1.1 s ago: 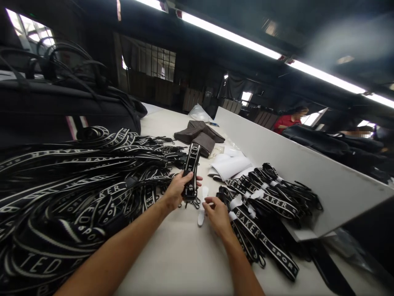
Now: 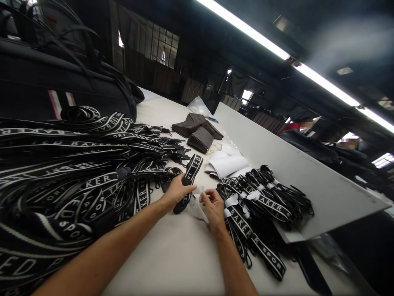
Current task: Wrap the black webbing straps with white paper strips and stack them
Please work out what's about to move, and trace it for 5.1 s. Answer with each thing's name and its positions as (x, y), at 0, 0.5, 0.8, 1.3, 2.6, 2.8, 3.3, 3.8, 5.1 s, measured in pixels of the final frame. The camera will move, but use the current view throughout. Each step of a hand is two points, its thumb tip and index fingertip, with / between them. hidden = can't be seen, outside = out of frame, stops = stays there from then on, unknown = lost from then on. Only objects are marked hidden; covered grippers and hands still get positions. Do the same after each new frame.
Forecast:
black lettered webbing strap: (188, 181) (192, 183) (203, 187) (236, 249) (217, 246) (212, 245) (209, 244) (205, 243) (201, 249)
white paper strip: (199, 206) (206, 201) (220, 221) (239, 220) (216, 228) (216, 229) (216, 219) (212, 219) (208, 225)
left hand: (199, 186)/(192, 178) (198, 191)/(195, 182) (208, 181)/(205, 194) (247, 246)/(240, 236) (217, 240)/(214, 238) (216, 236)/(213, 236) (217, 223)/(216, 225) (212, 221)/(213, 224) (210, 222)/(209, 221)
right hand: (203, 193)/(204, 196) (221, 190)/(221, 193) (236, 208)/(235, 209) (245, 239)/(267, 206) (225, 252)/(216, 247) (223, 240)/(213, 236) (217, 224)/(215, 224) (210, 219)/(208, 220) (209, 223)/(207, 229)

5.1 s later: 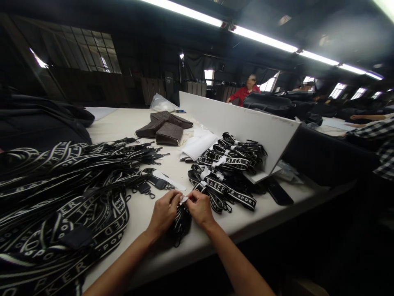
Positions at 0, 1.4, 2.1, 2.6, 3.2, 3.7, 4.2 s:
black lettered webbing strap: (182, 219) (182, 218) (220, 141) hidden hidden hidden hidden
left hand: (182, 196)/(183, 196) (180, 187)/(178, 193) (146, 190)/(148, 196) (89, 198)/(85, 195) (81, 168)/(98, 161) (110, 179)/(113, 181) outside
right hand: (185, 198)/(185, 203) (185, 193)/(189, 200) (224, 145)/(223, 144) (181, 176)/(181, 176) (173, 194)/(166, 198) (175, 194)/(168, 197) (176, 194)/(170, 197)

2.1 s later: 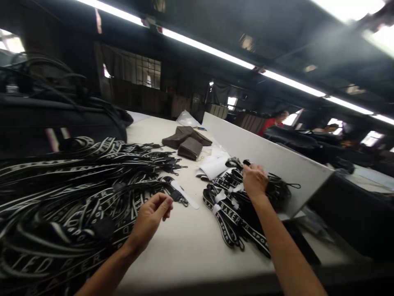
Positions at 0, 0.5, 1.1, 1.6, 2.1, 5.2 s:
left hand: (173, 200)/(171, 206) (122, 193)/(119, 189) (124, 165)/(136, 162) (137, 179)/(139, 181) (112, 35)/(110, 55) unknown
right hand: (247, 173)/(245, 171) (199, 193)/(198, 193) (188, 210)/(180, 213) stops

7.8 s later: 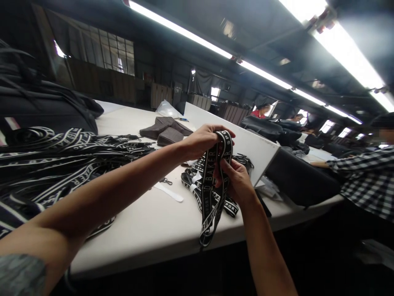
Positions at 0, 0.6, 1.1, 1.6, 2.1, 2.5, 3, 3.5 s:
black lettered webbing strap: (215, 177) (234, 140) (263, 198) (279, 230) (235, 194) (222, 180) (221, 184) (211, 183)
left hand: (227, 141)/(236, 138) (232, 144)/(229, 144) (301, 250)/(286, 285) outside/(393, 272) (265, 140)/(275, 144) (252, 135)/(250, 149) (269, 141)/(278, 150) (240, 138)/(245, 141)
right hand: (222, 161)/(219, 166) (275, 156)/(262, 160) (287, 163)/(254, 156) (286, 233)/(244, 210) (258, 191)/(232, 183) (224, 187)/(214, 180) (223, 176)/(218, 174) (221, 188)/(203, 182)

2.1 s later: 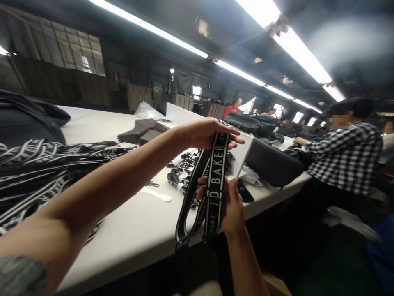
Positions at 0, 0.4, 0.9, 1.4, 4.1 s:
black lettered webbing strap: (213, 183) (201, 172) (199, 176) (192, 177) (198, 185)
left hand: (234, 133)/(243, 135) (223, 129)/(221, 141) (233, 132)/(242, 139) (213, 133)/(219, 135) unknown
right hand: (232, 176)/(210, 174) (204, 178)/(196, 174) (202, 168)/(199, 168) (202, 179)/(185, 178) (214, 152)/(206, 161)

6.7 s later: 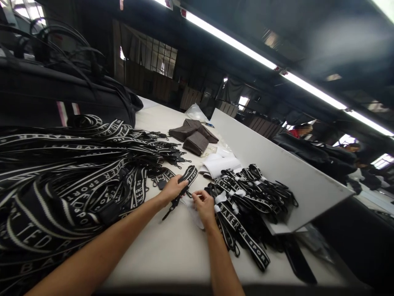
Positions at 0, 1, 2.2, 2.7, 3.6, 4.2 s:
black lettered webbing strap: (182, 187) (182, 179) (190, 201) (189, 194) (186, 206) (189, 212)
white paper strip: (196, 214) (214, 205) (197, 208) (197, 207) (195, 197) (195, 193)
left hand: (190, 180)/(187, 181) (184, 180)/(184, 179) (197, 196)/(195, 202) (196, 189)/(198, 187) (191, 202)/(194, 201) (194, 193)/(196, 197)
right hand: (194, 194)/(192, 196) (211, 192)/(216, 188) (205, 196)/(200, 194) (201, 192)/(204, 191) (197, 196)/(193, 197) (197, 194)/(196, 195)

